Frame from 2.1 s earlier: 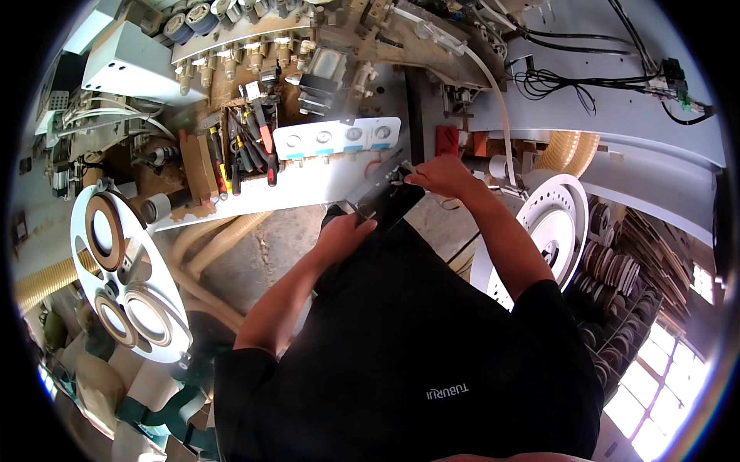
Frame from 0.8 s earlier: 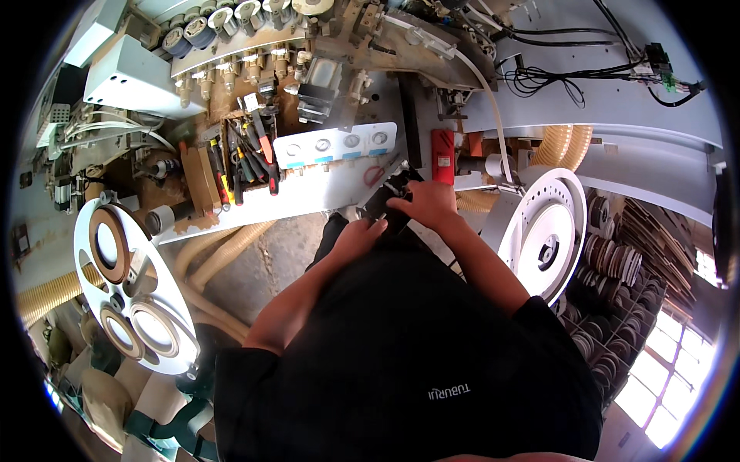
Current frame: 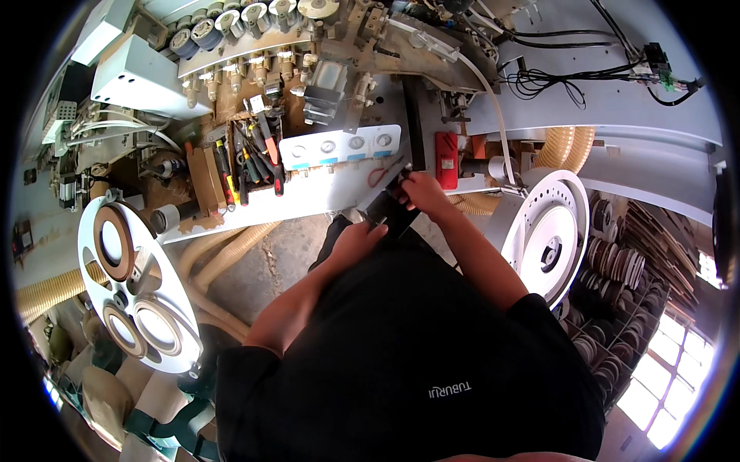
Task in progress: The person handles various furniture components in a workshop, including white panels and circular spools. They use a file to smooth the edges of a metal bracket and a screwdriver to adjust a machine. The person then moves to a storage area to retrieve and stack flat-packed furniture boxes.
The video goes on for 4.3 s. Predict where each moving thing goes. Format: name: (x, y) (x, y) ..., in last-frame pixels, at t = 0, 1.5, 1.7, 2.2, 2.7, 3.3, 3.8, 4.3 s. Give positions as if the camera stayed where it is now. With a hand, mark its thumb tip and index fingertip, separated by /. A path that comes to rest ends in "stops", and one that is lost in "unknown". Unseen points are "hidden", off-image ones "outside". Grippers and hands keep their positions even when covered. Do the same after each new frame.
black metal tray: (388, 202) (381, 196) (382, 193) (376, 189) (379, 186) (382, 189) (382, 191) (378, 178)
left hand: (385, 227)/(370, 237) (376, 222)/(369, 232) (379, 222)/(369, 228) (379, 225)/(363, 224) (381, 219)/(365, 224) (378, 222)/(366, 229) (380, 225)/(368, 230) (362, 211)/(364, 227)
right hand: (398, 178)/(398, 189) (390, 187)/(397, 181) (400, 159)/(390, 165) (395, 164)/(386, 166) (407, 147)/(395, 156) (392, 169)/(389, 185) (403, 166)/(395, 174) (411, 171)/(419, 160)

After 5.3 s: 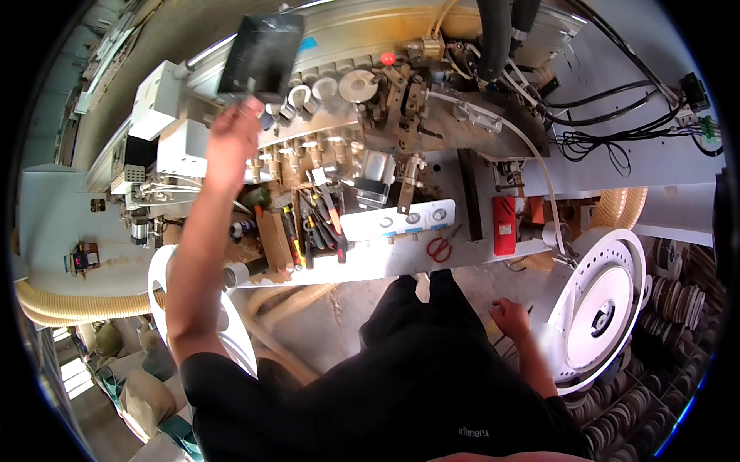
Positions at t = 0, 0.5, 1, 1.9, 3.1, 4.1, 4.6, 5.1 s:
black metal tray: (261, 58) (460, 189) hidden hidden hidden hidden hidden hidden
red-handled flat file with white end plate: (327, 200) (327, 200) (327, 200) (327, 200) (327, 190) (384, 294) (384, 303) (384, 306)
left hand: (251, 101)/(261, 110) (454, 208)/(458, 220) (442, 151)/(441, 154) (332, 212)/(328, 208) (335, 195)/(329, 199) (392, 314)/(393, 310) (380, 324)/(374, 315) (374, 326)/(367, 320)
right hand: (492, 311)/(496, 305) (499, 317)/(501, 311) (507, 334)/(508, 328) (505, 316)/(504, 314) (494, 329)/(498, 324) (402, 265)/(408, 262) (425, 275)/(426, 272) (431, 275)/(435, 272)

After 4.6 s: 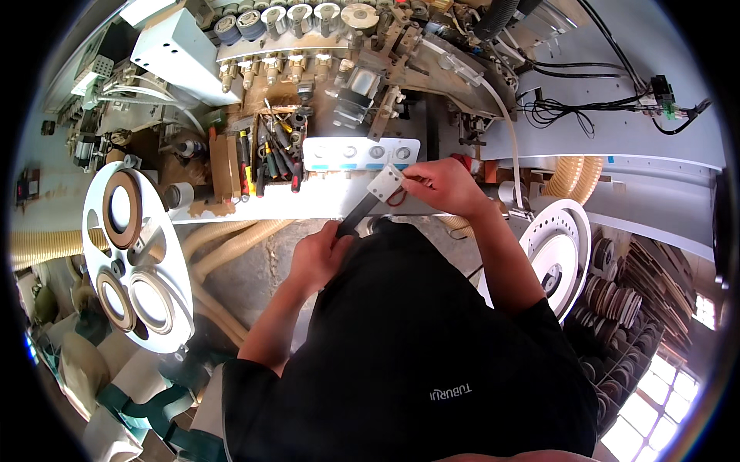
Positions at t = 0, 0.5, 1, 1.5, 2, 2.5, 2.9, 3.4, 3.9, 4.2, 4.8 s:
red-handled flat file with white end plate: (364, 207) (362, 213) (359, 216) (359, 222) (372, 244) (365, 231) (362, 216) (361, 217) (371, 238) stops
left hand: (348, 241)/(340, 233) (343, 242)/(334, 236) (341, 248)/(333, 240) (343, 256)/(340, 254) (349, 274)/(345, 260) (343, 263)/(337, 249) (343, 250)/(335, 236) (341, 250)/(333, 239) (343, 266)/(337, 250) stops
right hand: (410, 182)/(408, 181) (411, 189)/(414, 187) (410, 192)/(411, 187) (408, 190)/(412, 200) (448, 156)/(439, 152) (414, 203)/(413, 191) (410, 179)/(412, 177) (404, 182)/(408, 172) (429, 202)/(436, 200) (425, 191)/(429, 193) (423, 201)/(433, 199)

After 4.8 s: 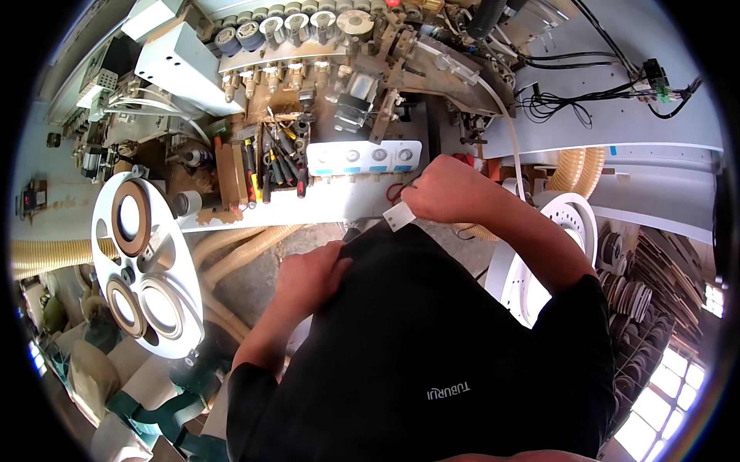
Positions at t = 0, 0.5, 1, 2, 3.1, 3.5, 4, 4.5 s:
red-handled flat file with white end plate: (372, 234) (367, 228) (366, 221) (305, 235) (317, 217) (320, 224) (331, 220) (335, 217)
left hand: (347, 263)/(340, 247) (343, 261)/(338, 247) (348, 255)/(341, 242) (311, 262)/(318, 256) (312, 255)/(346, 252) (311, 260)/(346, 258) (328, 256)/(350, 252) (330, 254)/(350, 249)
right hand: (423, 199)/(432, 196) (417, 186)/(412, 185) (408, 174)/(405, 170) outside (358, 197)/(364, 193) (348, 67)/(341, 51) (340, 176)/(335, 170) (347, 174)/(339, 163)

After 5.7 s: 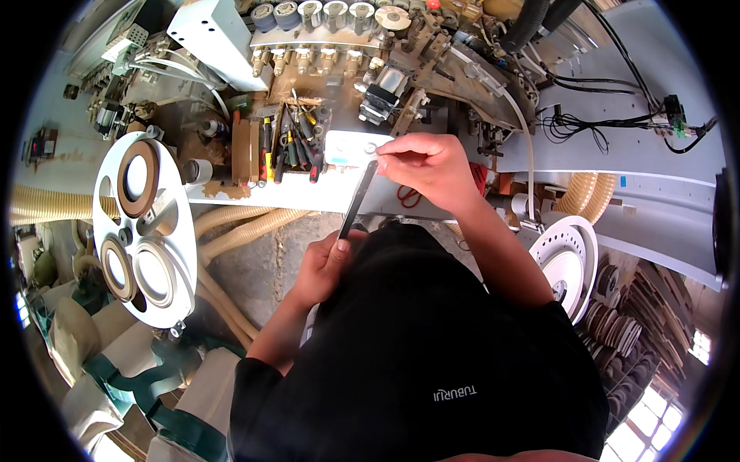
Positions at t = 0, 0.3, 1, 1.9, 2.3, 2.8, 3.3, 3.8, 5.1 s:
left hand: (345, 240)/(359, 240) (347, 242)/(365, 241) (341, 238)/(368, 248) (330, 240)/(345, 261) (334, 242)/(345, 266) (343, 241)/(355, 254) (352, 242)/(354, 246) (353, 241)/(354, 244) (337, 235)/(328, 214)
right hand: (386, 163)/(381, 153) (389, 161)/(383, 151) (394, 162)/(386, 155) (383, 177)/(381, 151) (389, 164)/(388, 160) (391, 188)/(386, 164) (402, 180)/(402, 163) (398, 177)/(398, 161) (421, 165)/(410, 163)

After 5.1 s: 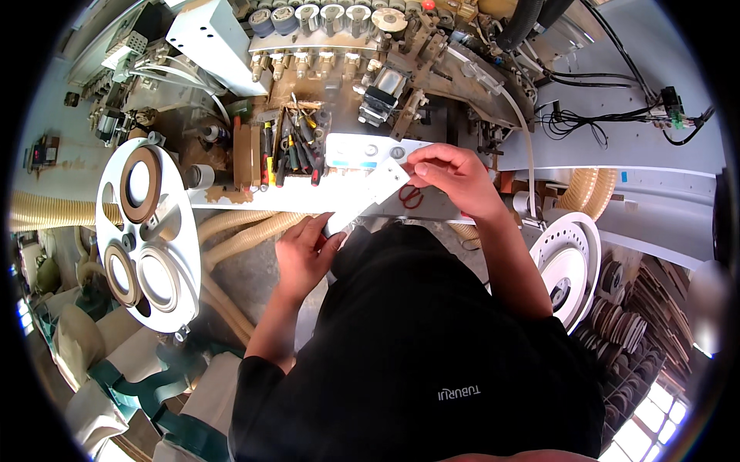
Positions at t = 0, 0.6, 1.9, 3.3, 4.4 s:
red-handled flat file with white end plate: (361, 204) (369, 231) (315, 122) (315, 122) hidden
yellow-handled hammer: (269, 152) (269, 152) (269, 152) (273, 162) (370, 207)
black-handled screwdriver: (302, 121) (302, 121) (292, 115) (382, 208) (378, 217)
left hand: (339, 236)/(329, 215) (356, 254)/(354, 236) (304, 119)/(298, 126) (270, 203)/(259, 188) (364, 229)/(361, 221)
right hand: (420, 165)/(409, 163) (418, 206)/(429, 219) (414, 233)/(414, 220) (387, 233)/(397, 242) (369, 229)/(370, 236)

